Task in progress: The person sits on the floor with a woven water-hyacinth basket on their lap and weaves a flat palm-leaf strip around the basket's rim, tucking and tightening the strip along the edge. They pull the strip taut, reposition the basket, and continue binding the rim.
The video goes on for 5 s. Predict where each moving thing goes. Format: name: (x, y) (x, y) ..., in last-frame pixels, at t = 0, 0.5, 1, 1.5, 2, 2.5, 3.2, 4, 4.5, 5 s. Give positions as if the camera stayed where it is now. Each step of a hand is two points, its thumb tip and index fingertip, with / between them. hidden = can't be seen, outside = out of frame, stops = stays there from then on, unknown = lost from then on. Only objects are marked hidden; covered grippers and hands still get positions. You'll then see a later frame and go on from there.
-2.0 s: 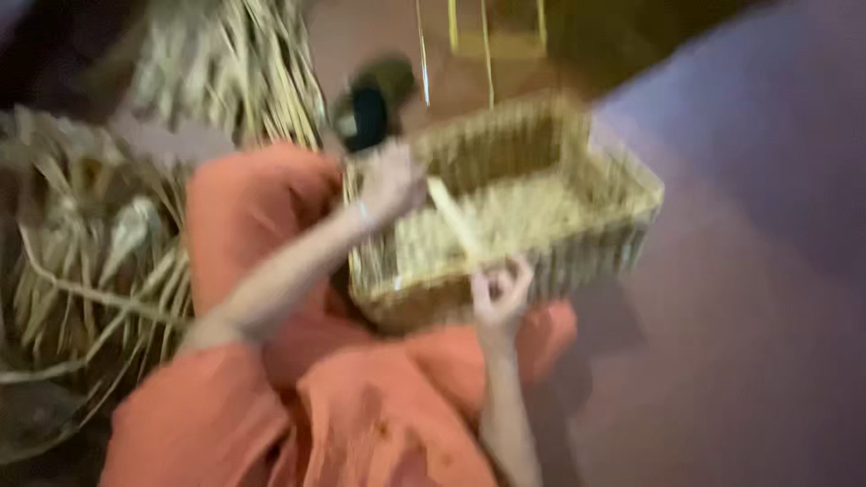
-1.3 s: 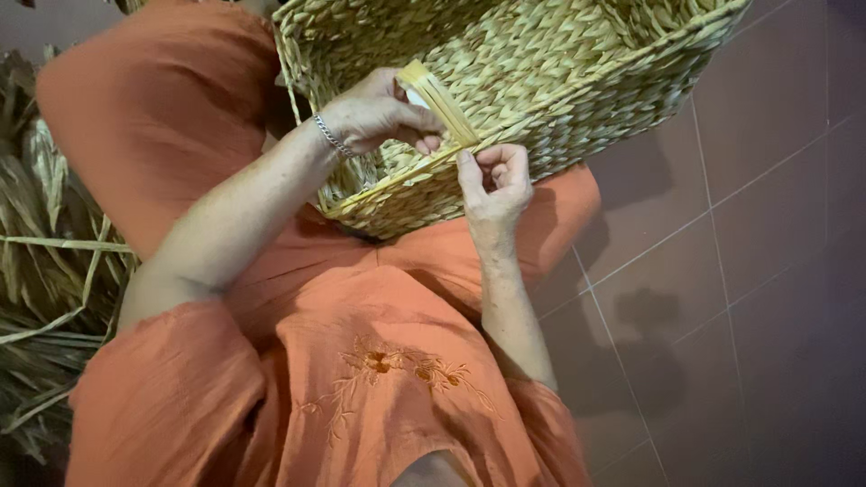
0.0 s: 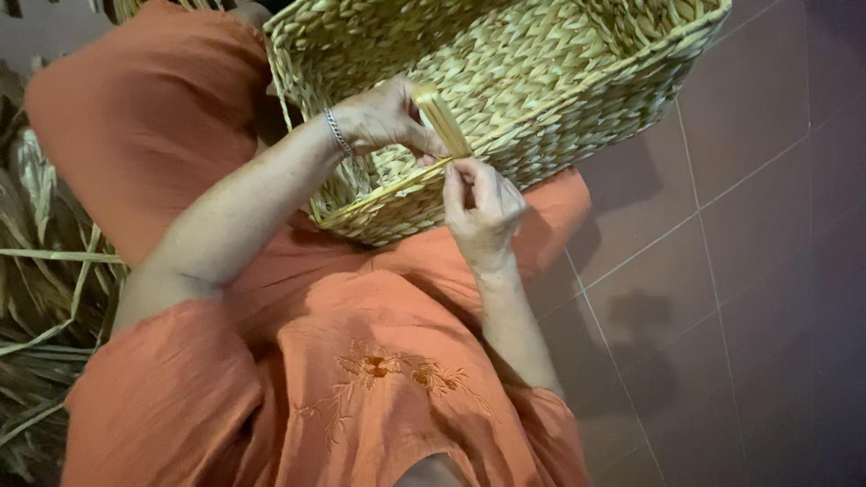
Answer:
flat palm-leaf strip: (441, 119) (451, 170) (445, 217) (433, 232) (421, 234) (360, 112) (401, 94) (421, 107) (429, 108) (435, 132)
left hand: (447, 152)/(455, 141) (437, 151)/(447, 131) (427, 161)/(442, 153) (432, 172)/(423, 163) (430, 185)/(446, 157) (416, 132)/(419, 123) (384, 119)/(388, 66) (426, 138)/(433, 115) (426, 141)/(445, 114) (424, 130)/(435, 123)
right hand: (452, 165)/(460, 167) (457, 229)/(461, 230) (446, 277)/(457, 261) (433, 211)/(444, 230) (416, 226)/(428, 235) (457, 142)/(455, 139) (448, 177)/(445, 155) (447, 180)/(441, 160) (438, 170)/(449, 155) (437, 176)/(444, 178)

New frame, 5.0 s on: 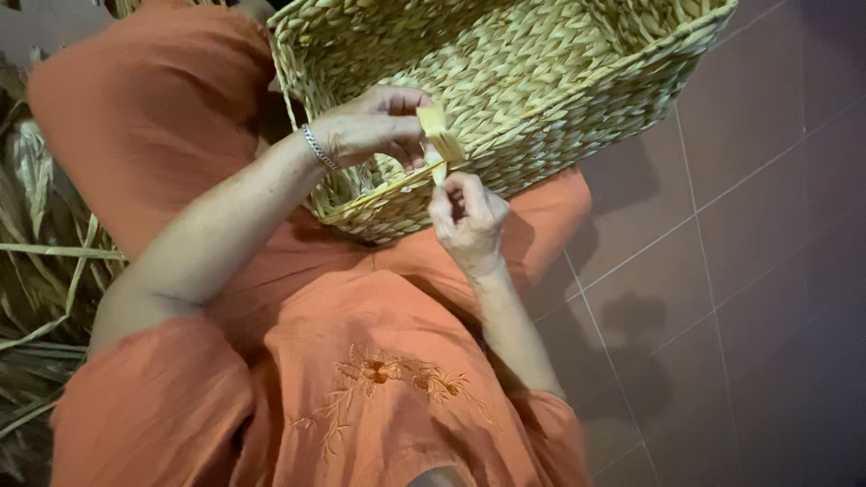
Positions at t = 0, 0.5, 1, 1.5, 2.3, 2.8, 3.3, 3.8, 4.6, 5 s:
woven water-hyacinth basket: (484, 92) (484, 90) (479, 92) (476, 94) (485, 78) (479, 73) (490, 80) (520, 107) (504, 125) (515, 128)
flat palm-leaf strip: (438, 139) (433, 204) (430, 210) (419, 217) (389, 182) (379, 112) (478, 82) (470, 133) (485, 152) (492, 134)
left hand: (427, 137)/(438, 130) (432, 168)/(439, 158) (430, 167)/(427, 156) (426, 171)/(415, 165) (437, 152)/(430, 148) (437, 124)/(440, 129) (524, 97)/(515, 110) (498, 148)/(498, 148) (455, 144)/(467, 139) (486, 141)/(494, 132)
right hand: (439, 183)/(446, 185) (436, 254)/(441, 254) (432, 207)/(437, 212) (418, 221)/(423, 233) (427, 202)/(435, 210) (458, 200)/(508, 174) (540, 152)/(548, 144) (531, 186)/(566, 166) (507, 182)/(558, 161) (506, 174)/(560, 151)

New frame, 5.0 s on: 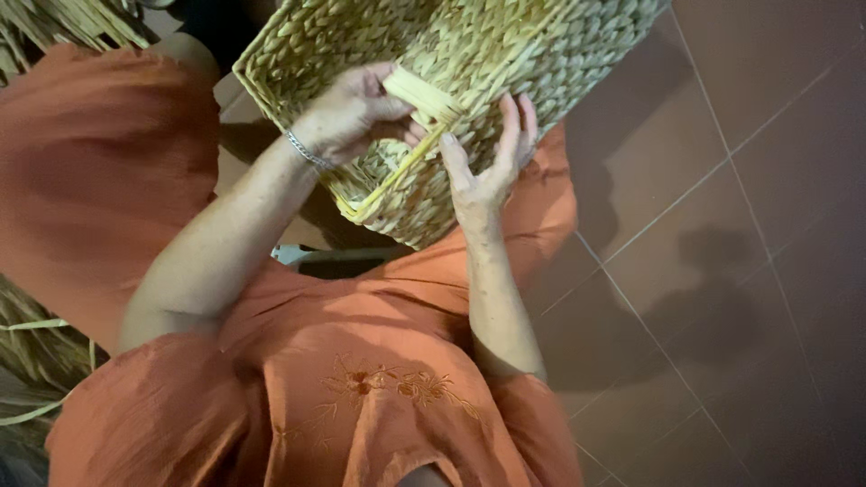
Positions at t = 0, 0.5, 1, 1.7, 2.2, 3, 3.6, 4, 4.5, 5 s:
woven water-hyacinth basket: (444, 81) (446, 87) (449, 87) (452, 81) (449, 79) (450, 70) (447, 60) (446, 62) (443, 71) (444, 77)
flat palm-leaf strip: (419, 95) (424, 103) (434, 106) (437, 107) (460, 162) (453, 154) (450, 155) (441, 144) (420, 120) (428, 120)
left hand: (413, 106)/(423, 91) (429, 121)/(431, 98) (440, 133)/(439, 103) (440, 131)/(447, 110) (446, 141)/(455, 104) (451, 136)/(442, 116) (437, 134)/(440, 114) (443, 128)/(445, 112) (398, 113)/(372, 52) (398, 122)/(408, 110)
right hand: (447, 141)/(506, 99) (450, 149)/(509, 115) (454, 150)/(467, 144) (457, 149)/(465, 150) (477, 203)/(483, 202) (456, 176)/(465, 198) (448, 191)/(458, 215) (443, 164)/(436, 179) (452, 110)/(454, 109) (445, 150)/(467, 83)

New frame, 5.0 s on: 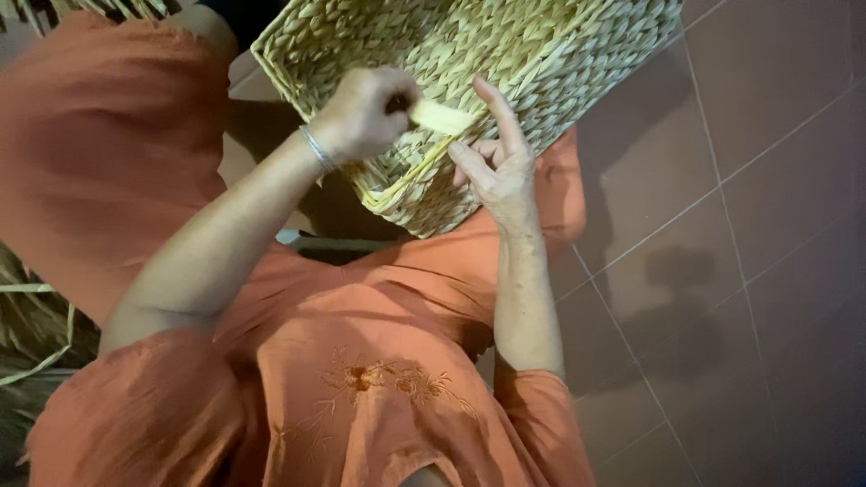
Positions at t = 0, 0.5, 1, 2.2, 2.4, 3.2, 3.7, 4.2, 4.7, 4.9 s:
flat palm-leaf strip: (438, 116) (442, 115) (443, 117) (446, 120) (454, 148) (451, 166) (441, 171) (430, 169) (425, 131) (432, 134)
left hand: (407, 115)/(419, 104) (426, 121)/(427, 101) (433, 134)/(436, 106) (438, 140)/(444, 101) (440, 177)/(441, 111) (425, 164)/(445, 114) (427, 177)/(439, 141) (432, 169)/(439, 133) (422, 121)/(423, 89) (414, 136)/(418, 119)
right hand: (455, 149)/(484, 83) (456, 151)/(502, 99) (451, 153)/(465, 145) (457, 154)/(459, 159) (463, 169)/(466, 174) (471, 164)/(464, 178) (439, 191)/(439, 208) (434, 172)/(447, 189) (453, 127)/(455, 124) (453, 128)/(456, 105)

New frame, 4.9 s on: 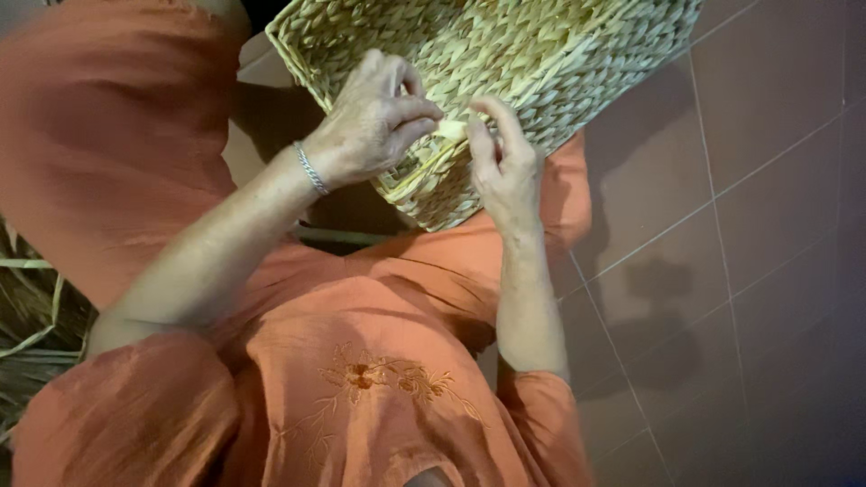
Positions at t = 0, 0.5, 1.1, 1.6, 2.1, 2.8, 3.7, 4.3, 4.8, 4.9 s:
flat palm-leaf strip: (449, 129) (447, 127) (455, 133) (457, 132) (453, 154) (460, 174) (457, 168) (447, 149) (438, 152) (437, 153)
left hand: (430, 130)/(436, 113) (420, 124)/(434, 115) (442, 147)/(448, 125) (436, 143)/(444, 124) (433, 157)/(448, 108) (439, 174)/(451, 149) (443, 164)/(449, 135) (438, 145)/(445, 131) (421, 155)/(441, 144) (419, 160)/(443, 145)
right hand: (471, 124)/(475, 101) (453, 160)/(487, 95) (452, 161)/(474, 154) (454, 162)/(464, 151) (454, 172)/(461, 171) (474, 202)/(471, 204) (453, 182)/(451, 200) (471, 155)/(474, 138) (444, 174)/(477, 116) (441, 176)/(476, 118)

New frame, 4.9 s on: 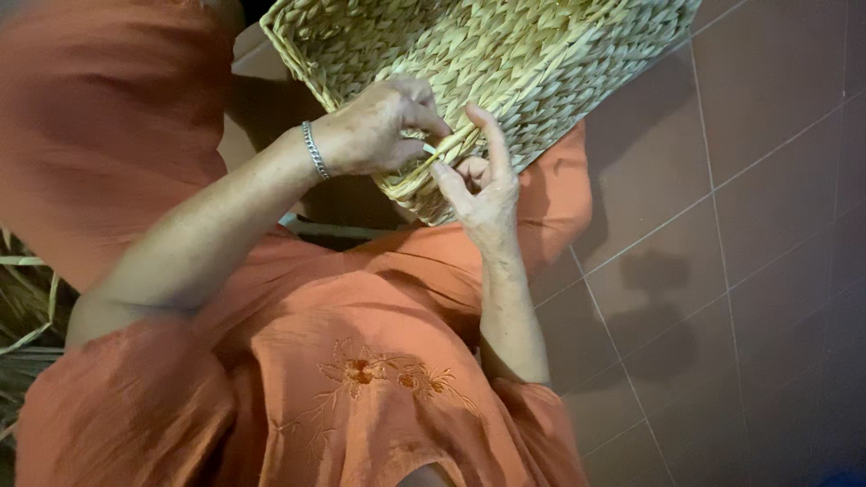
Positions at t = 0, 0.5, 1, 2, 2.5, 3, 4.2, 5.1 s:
woven water-hyacinth basket: (474, 68) (471, 68) (473, 71) (501, 5) outside outside outside outside
flat palm-leaf strip: (436, 145) (444, 141) (447, 144) (462, 140) (472, 101) (463, 112) hidden hidden
left hand: (418, 152)/(442, 136) (431, 141)/(440, 134) (435, 154)/(445, 139) (459, 126)/(452, 125) (466, 112)/(449, 95) (470, 74)/(459, 61) (505, 12)/(503, 28) (131, 174)/(21, 132)
right hand: (440, 168)/(476, 109) (442, 166)/(479, 110) (441, 169)/(459, 166) (463, 153)/(467, 157) (470, 115)/(475, 128) (459, 120)/(475, 111) (446, 128)/(512, 80) (413, 119)/(427, 79)

